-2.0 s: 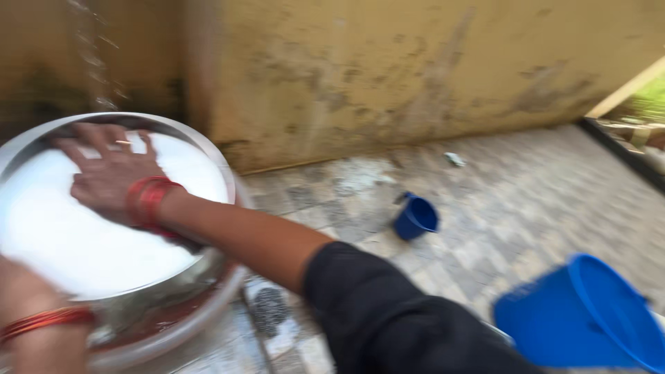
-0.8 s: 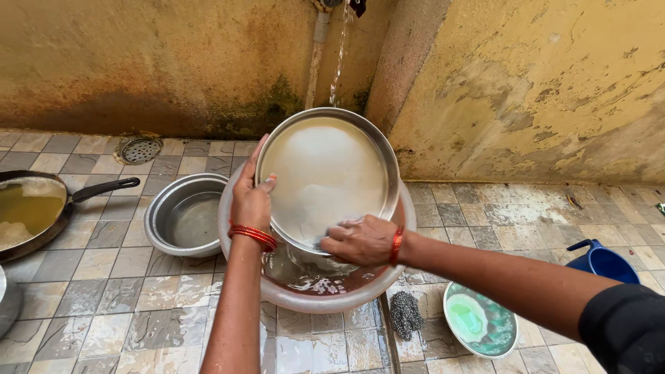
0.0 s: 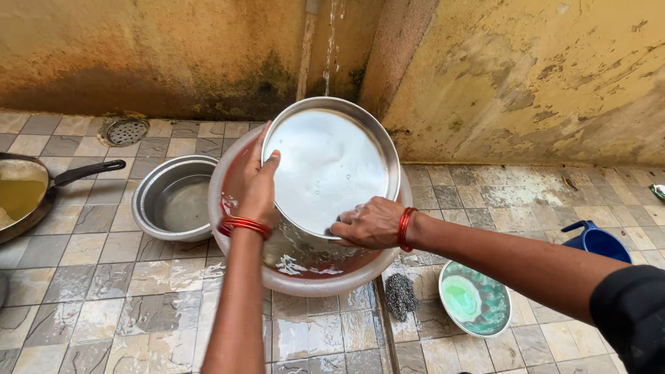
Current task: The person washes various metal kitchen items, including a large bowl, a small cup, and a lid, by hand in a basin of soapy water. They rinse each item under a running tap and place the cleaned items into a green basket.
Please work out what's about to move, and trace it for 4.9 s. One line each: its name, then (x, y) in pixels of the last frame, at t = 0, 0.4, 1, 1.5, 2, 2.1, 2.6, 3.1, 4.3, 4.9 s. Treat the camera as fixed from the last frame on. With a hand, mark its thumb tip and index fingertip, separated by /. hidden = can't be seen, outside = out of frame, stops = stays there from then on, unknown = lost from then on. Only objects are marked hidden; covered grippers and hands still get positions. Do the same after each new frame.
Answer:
round steel plate with raised rim: (329, 168) (328, 188) (328, 196) (320, 192) (342, 173) (341, 173) (336, 177) (329, 186) (325, 162) (236, 180)
left hand: (281, 163)/(271, 134) (273, 189)/(266, 169) (267, 189)/(264, 169) (268, 137)/(284, 180) (262, 139)/(290, 179) (261, 132)/(283, 177) (260, 130)/(286, 179) (257, 134)/(283, 170) (269, 135)/(300, 141) (153, 197)/(195, 170)
right hand: (330, 232)/(334, 227) (326, 178)/(335, 160) (281, 211)/(276, 177) (311, 154)/(333, 157) (338, 109)/(366, 142) (328, 106)/(358, 140) (309, 90)/(321, 100) (292, 121)/(306, 120) (322, 27)/(314, 45) (273, 177)/(274, 129)

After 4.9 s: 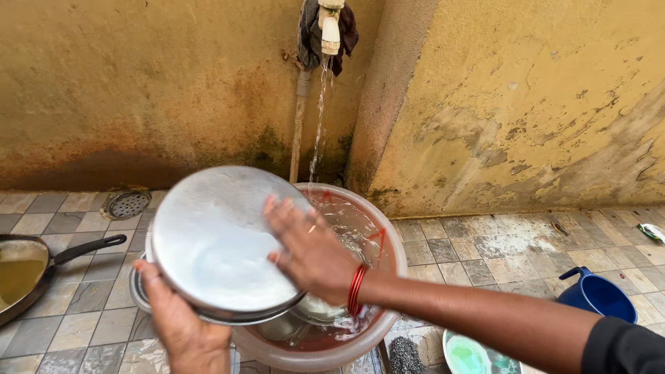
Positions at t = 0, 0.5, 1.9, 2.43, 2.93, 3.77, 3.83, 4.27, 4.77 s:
round steel plate with raised rim: (229, 244) (322, 241) (298, 238) (309, 259) (330, 276) (309, 253) (311, 254) (319, 263) (323, 259)
left hand: (149, 270)/(190, 238) (234, 248)/(263, 232) (256, 256)/(245, 233) (252, 267)/(239, 264) (278, 261)/(273, 265) (254, 258)/(252, 252) (256, 257)/(254, 249) (265, 254)/(263, 244) (267, 254)/(267, 251)
right hand: (264, 240)/(263, 194) (270, 238)/(268, 197) outside/(374, 360) (402, 301)/(417, 292) (305, 270)/(302, 247) (277, 96)/(276, 70) (278, 97)/(275, 70) (296, 90)/(289, 61) (299, 275)/(291, 246)

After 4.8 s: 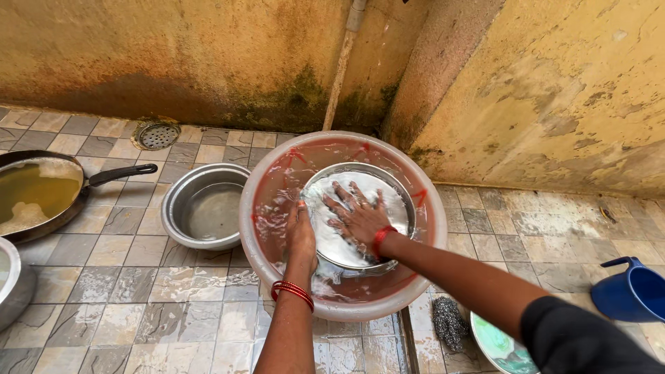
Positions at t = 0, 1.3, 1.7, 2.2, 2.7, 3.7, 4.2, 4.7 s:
round steel plate with raised rim: (356, 215) (358, 204) (355, 206) (356, 214) (344, 209) (355, 192) (354, 186) (344, 185)
left hand: (299, 202)/(298, 199) (316, 200)/(299, 179) (308, 202)/(301, 184) (303, 205)/(298, 193) (283, 204)/(291, 199) (296, 144)/(303, 188) (332, 134)/(324, 176) (272, 161)/(300, 155)
right hand: (330, 227)/(325, 197) (318, 240)/(329, 235) (315, 247)/(321, 240) (335, 196)/(348, 175) (321, 257)/(309, 235) (358, 151)/(365, 160) (357, 127)/(358, 127) (320, 132)/(329, 90)

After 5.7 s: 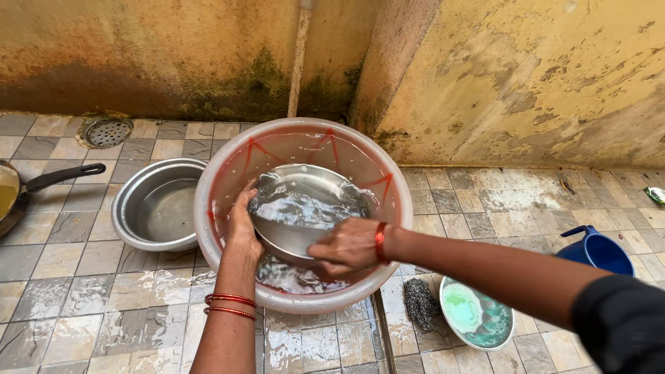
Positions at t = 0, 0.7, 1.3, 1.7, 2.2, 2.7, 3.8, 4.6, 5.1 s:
round steel plate with raised rim: (310, 213) (312, 206) (308, 202) (304, 201) (313, 204) (302, 197) (310, 209) (356, 136) (333, 183)
left hand: (253, 191)/(259, 179) (260, 202)/(260, 182) (255, 197)/(259, 179) (250, 199)/(249, 193) (253, 192)/(254, 198) (240, 193)/(251, 194) (260, 201)/(257, 192) (311, 104)/(314, 89) (256, 182)/(264, 166)
right hand: (324, 260)/(332, 256) (296, 262)/(301, 257) (296, 258)/(305, 252) (298, 258)/(298, 249) (303, 203)/(301, 169) (268, 243)/(250, 218) (290, 274)/(295, 258) (402, 124)/(426, 99) (391, 157)/(381, 127)

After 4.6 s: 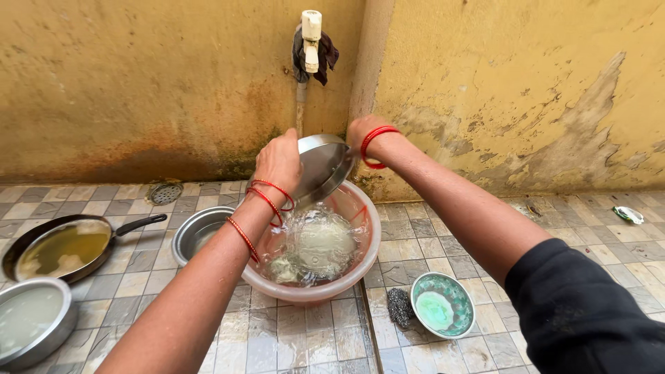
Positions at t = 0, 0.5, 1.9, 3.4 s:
round steel plate with raised rim: (320, 169) (285, 179) outside hidden
left hand: (290, 153)/(291, 146) (255, 180)/(258, 174) outside (127, 295)/(116, 275)
right hand: (350, 160)/(365, 144) (308, 168)/(300, 156) outside (210, 367)/(181, 332)

